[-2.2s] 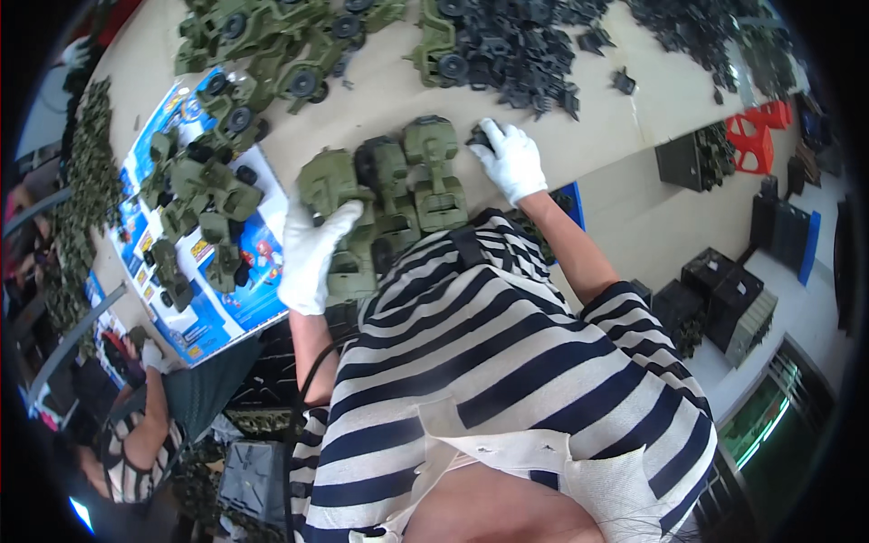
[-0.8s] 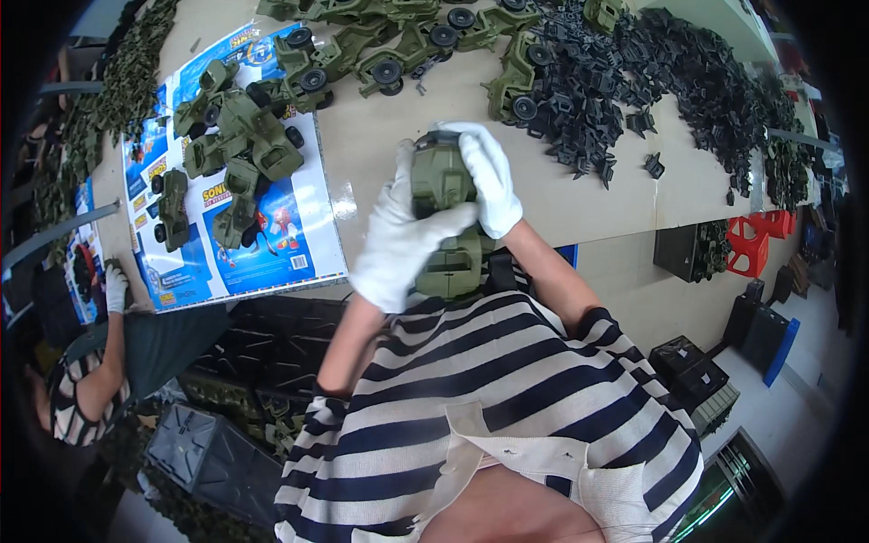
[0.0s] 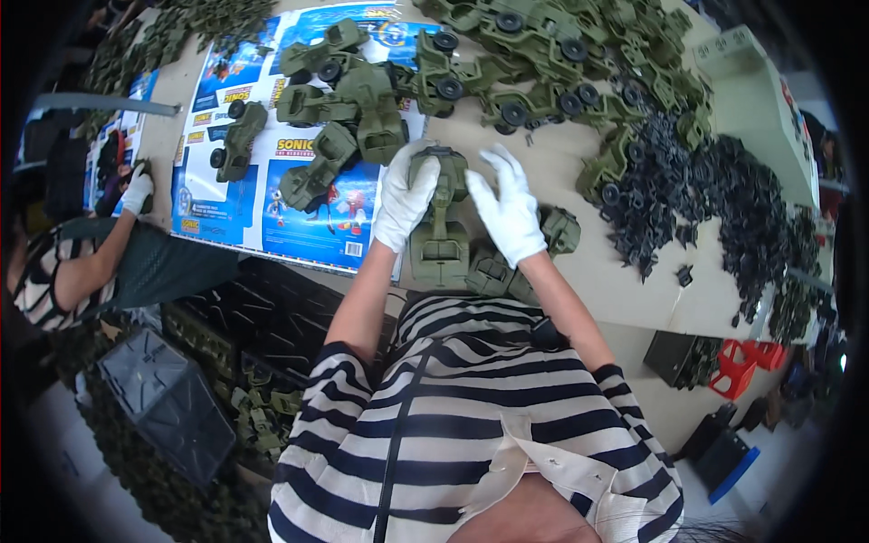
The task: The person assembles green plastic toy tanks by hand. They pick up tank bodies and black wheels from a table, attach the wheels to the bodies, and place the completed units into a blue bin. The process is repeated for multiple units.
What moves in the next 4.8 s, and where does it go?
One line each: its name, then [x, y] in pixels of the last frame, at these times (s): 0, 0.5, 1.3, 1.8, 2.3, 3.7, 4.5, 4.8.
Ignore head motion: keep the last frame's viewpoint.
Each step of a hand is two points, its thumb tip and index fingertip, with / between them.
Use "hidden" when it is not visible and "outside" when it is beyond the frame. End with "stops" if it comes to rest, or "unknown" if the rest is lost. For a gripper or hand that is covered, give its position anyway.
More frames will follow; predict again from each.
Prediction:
green toy vehicle: [439, 220] [473, 202] stops
green toy vehicle: [376, 111] [377, 102] [467, 216] [502, 243] [550, 264] [538, 263] [539, 264] [529, 269]
small black plastic part: [437, 151] [466, 161] hidden hidden hidden hidden hidden hidden
small black plastic part: hidden hidden hidden [636, 192] [606, 208] [599, 209] [572, 206] [551, 208]
left hand: [438, 166]/[435, 149] [402, 93]/[349, 76] [481, 206]/[472, 163] [521, 234]/[519, 203] [570, 286]/[587, 219] [569, 263]/[570, 228] [568, 275]/[540, 185] [552, 227]/[542, 195]
right hand: [477, 181]/[489, 160] [596, 237]/[595, 235] [619, 191]/[627, 187] [646, 192]/[642, 189] [616, 222]/[619, 207] [620, 225]/[588, 197] [585, 218]/[573, 200] [550, 226]/[554, 201]

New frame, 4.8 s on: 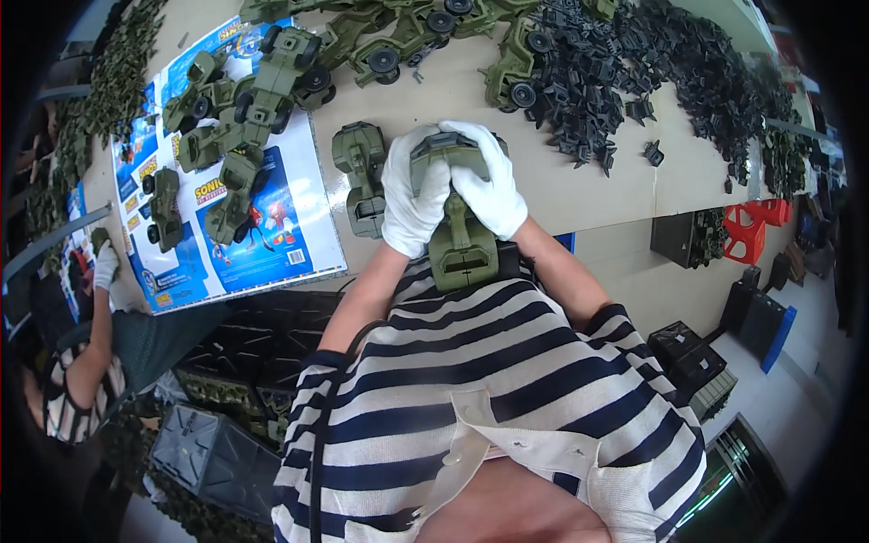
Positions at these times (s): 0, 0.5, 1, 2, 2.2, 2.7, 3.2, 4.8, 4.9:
green toy vehicle: [455, 212] [437, 184] [473, 185] [473, 185] [473, 185] hidden hidden hidden hidden
green toy vehicle: [274, 84] [293, 61] [317, 117] [423, 188] [423, 193] [458, 227] [454, 223] [468, 220] [462, 226]
small black plastic part: [445, 140] [430, 118] hidden hidden hidden hidden hidden hidden hidden
small black plastic part: hidden hidden hidden [528, 179] [540, 134] [483, 133] [473, 131] [468, 133] [456, 140]
left hand: [449, 161]/[431, 131] [334, 80]/[274, 61] [315, 114]/[300, 93] [421, 176]/[416, 161] [424, 195]/[414, 149] [468, 224]/[467, 175] [456, 202]/[470, 177] [481, 207]/[435, 121] [468, 215]/[423, 119]
right hand: [453, 159]/[447, 131] [449, 123]/[450, 108] [535, 118]/[550, 107] [514, 186]/[530, 168] [540, 134]/[539, 114] [509, 147]/[476, 121] [502, 142]/[470, 125] [503, 134]/[461, 121] [483, 149]/[456, 122]

